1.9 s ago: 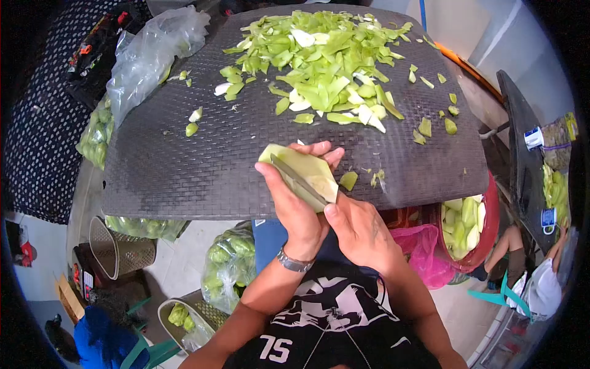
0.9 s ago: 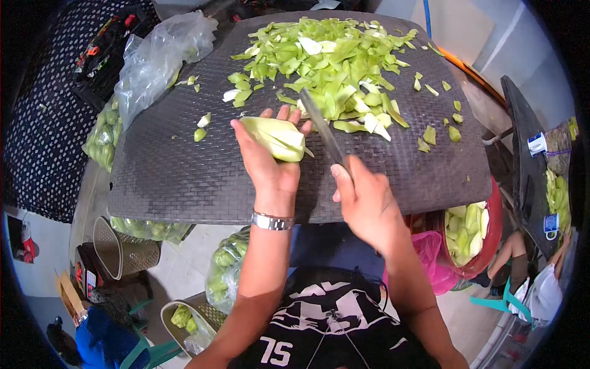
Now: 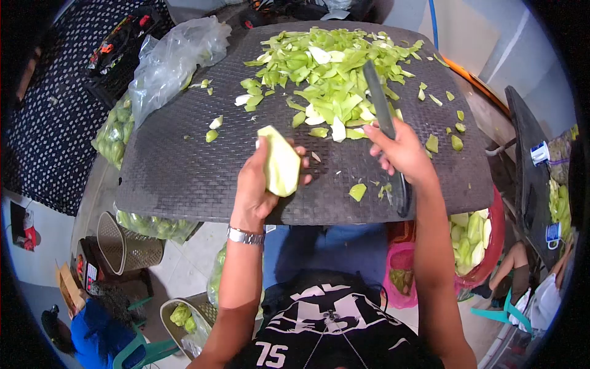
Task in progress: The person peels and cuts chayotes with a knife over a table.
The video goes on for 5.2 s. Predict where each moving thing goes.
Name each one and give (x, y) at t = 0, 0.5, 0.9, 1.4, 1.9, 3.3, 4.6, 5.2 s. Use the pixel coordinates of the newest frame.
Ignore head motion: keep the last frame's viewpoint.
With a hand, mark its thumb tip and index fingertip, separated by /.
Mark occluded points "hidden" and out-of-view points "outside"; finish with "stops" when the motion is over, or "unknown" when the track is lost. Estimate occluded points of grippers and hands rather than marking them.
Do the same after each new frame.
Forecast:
large knife with black handle: (383, 118) (428, 157) (426, 159) (425, 155) (376, 148) (376, 162) stops
peeled chayote half: (280, 162) (283, 217) (373, 276) hidden hidden hidden hidden hidden
left hand: (261, 135)/(291, 142) (279, 201)/(295, 202) (388, 265)/(378, 274) (426, 248)/(425, 252) (258, 217)/(262, 224) (253, 305)/(253, 308) (258, 306)/(254, 301) (258, 317)/(261, 304)
right hand: (366, 128)/(374, 130) (412, 155)/(411, 161) (409, 156)/(409, 164) (406, 159)/(408, 165) (376, 166)/(396, 145) (428, 245)/(436, 235) (449, 284)/(460, 264) (402, 196)/(421, 177)

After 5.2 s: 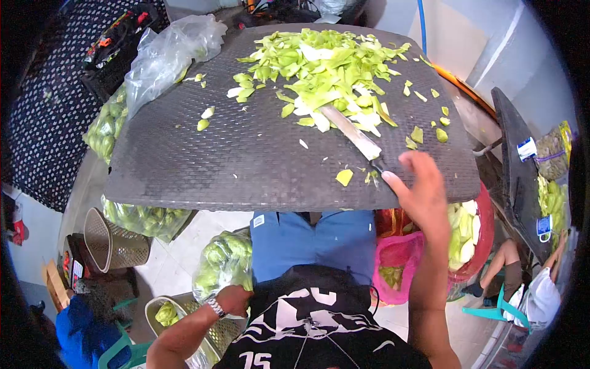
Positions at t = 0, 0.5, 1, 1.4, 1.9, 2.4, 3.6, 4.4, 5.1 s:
large knife with black handle: (361, 143) (364, 136) (393, 101) (442, 78) (296, 118) (293, 125) (330, 57) (296, 136) (311, 120)
whole green chayote: hidden (219, 243) (285, 167) (303, 100) (298, 88) (300, 84) (300, 89) (303, 91) (305, 91)
left hand: (244, 313)/(248, 300) (223, 264)/(233, 230) (304, 190)/(303, 160) (315, 123)/(306, 93) (311, 97)/(294, 80) (315, 91)/(293, 78) (283, 81)/(299, 84) (323, 108)/(305, 78) (321, 126)/(308, 88)
right hand: (388, 177)/(406, 159) (379, 168)/(394, 158) (394, 105)/(395, 132) (377, 66)/(380, 87) (327, 108)/(329, 95) (325, 111)/(327, 99) (339, 91)/(349, 96) (334, 117)/(339, 103) (344, 109)/(347, 97)

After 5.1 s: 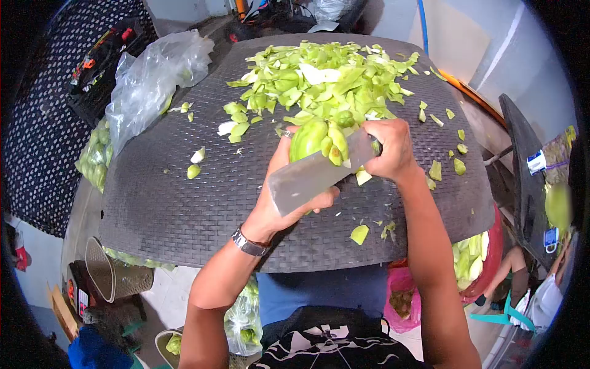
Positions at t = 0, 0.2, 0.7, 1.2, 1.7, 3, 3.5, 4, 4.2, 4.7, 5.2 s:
large knife with black handle: (321, 171) (312, 171) (338, 108) (306, 198) (341, 118) (324, 117) (316, 122) (289, 170) (315, 150) (356, 98) (338, 85)
whole green chayote: (315, 145) (321, 154) (317, 152) (314, 153) (318, 161) (289, 146) (315, 154) (308, 139) (304, 140) (327, 150) (291, 125)
left hand: (337, 195)/(319, 140) (337, 195)/(317, 145) (333, 165)/(324, 139) (336, 175)/(309, 146) (336, 184)/(312, 149) (311, 160)/(310, 132) (333, 195)/(320, 142) (327, 177)/(315, 145) (319, 181)/(312, 143) (344, 188)/(332, 141) (261, 113)/(302, 117)
right hand: (360, 156)/(363, 142) (359, 150)/(362, 140) (373, 134)/(377, 130) (356, 171)/(359, 157) (375, 135)/(381, 134) (359, 138)/(365, 132) (359, 145)/(364, 135) (342, 162)/(349, 153) (361, 148)/(362, 140) (386, 124)/(389, 123) (357, 121)/(374, 133)

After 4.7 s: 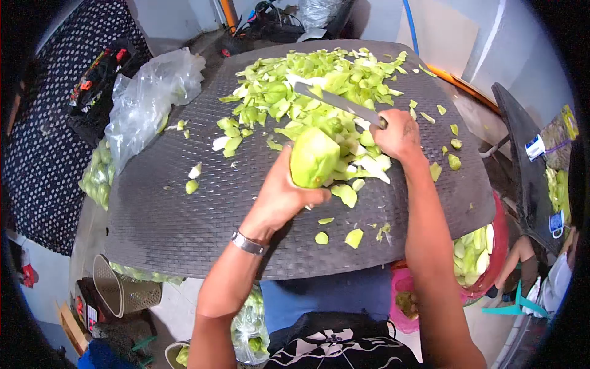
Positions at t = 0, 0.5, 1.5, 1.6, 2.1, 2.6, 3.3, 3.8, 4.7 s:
large knife with black handle: (343, 104) (322, 94) (272, 174) (267, 175) (260, 194) (304, 145) (266, 189) (276, 180) (259, 199)
whole green chayote: (313, 158) (276, 137) (276, 150) (277, 151) (279, 158) (283, 173) (274, 156) stops
left hand: (333, 194)/(319, 149) (246, 129)/(288, 128) (254, 134)/(281, 129) (259, 136)/(286, 132) (259, 139)/(290, 134) (259, 149)/(286, 143) (256, 138)/(285, 135) (251, 138)/(278, 135) (253, 140)/(283, 143)
right hand: (374, 127)/(378, 126) (343, 127)/(361, 137) (302, 177)/(321, 148) (288, 196)/(314, 154) (284, 208)/(313, 167) (315, 159)/(349, 141) (285, 201)/(317, 171) (294, 192)/(325, 158) (281, 210)/(304, 166)

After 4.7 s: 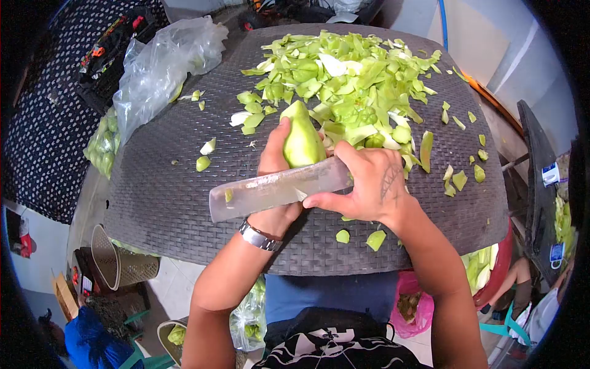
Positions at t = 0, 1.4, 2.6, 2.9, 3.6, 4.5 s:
large knife with black handle: (282, 188) (378, 99) (278, 191) (286, 176) (288, 173) (380, 95)
left hand: (282, 119)/(316, 127) (277, 112)/(313, 119) (274, 118)/(309, 123) (269, 118)/(300, 119) (278, 114)/(314, 115) (269, 115)/(305, 117)
right hand: (307, 204)/(337, 156) (396, 104)/(397, 156) (303, 207)/(335, 161) (310, 190)/(345, 154) (319, 185)/(351, 154) (398, 108)/(404, 147)

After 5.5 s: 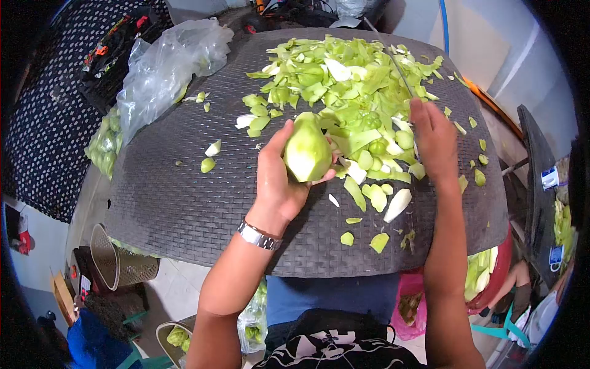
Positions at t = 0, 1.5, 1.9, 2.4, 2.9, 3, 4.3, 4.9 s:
large knife with black handle: (404, 83) (334, 129) (378, 94) (396, 111) (288, 193) (289, 192) (311, 148) (396, 94)
whole green chayote: (307, 149) (311, 162) (305, 144) (299, 147) (312, 147) (313, 147) (316, 151) (309, 143)
left hand: (288, 122)/(317, 126) (288, 126)/(316, 124) (289, 116)/(312, 120) (271, 119)/(305, 124) (294, 125)/(325, 127) (293, 127)/(324, 129) (286, 126)/(306, 122) (295, 118)/(315, 123)
right hand: (398, 109)/(409, 117) (357, 149)/(381, 134) (400, 109)/(402, 146) (410, 97)/(385, 147) (316, 211)/(353, 172) (316, 209)/(354, 171) (335, 170)/(371, 145) (403, 106)/(399, 142)

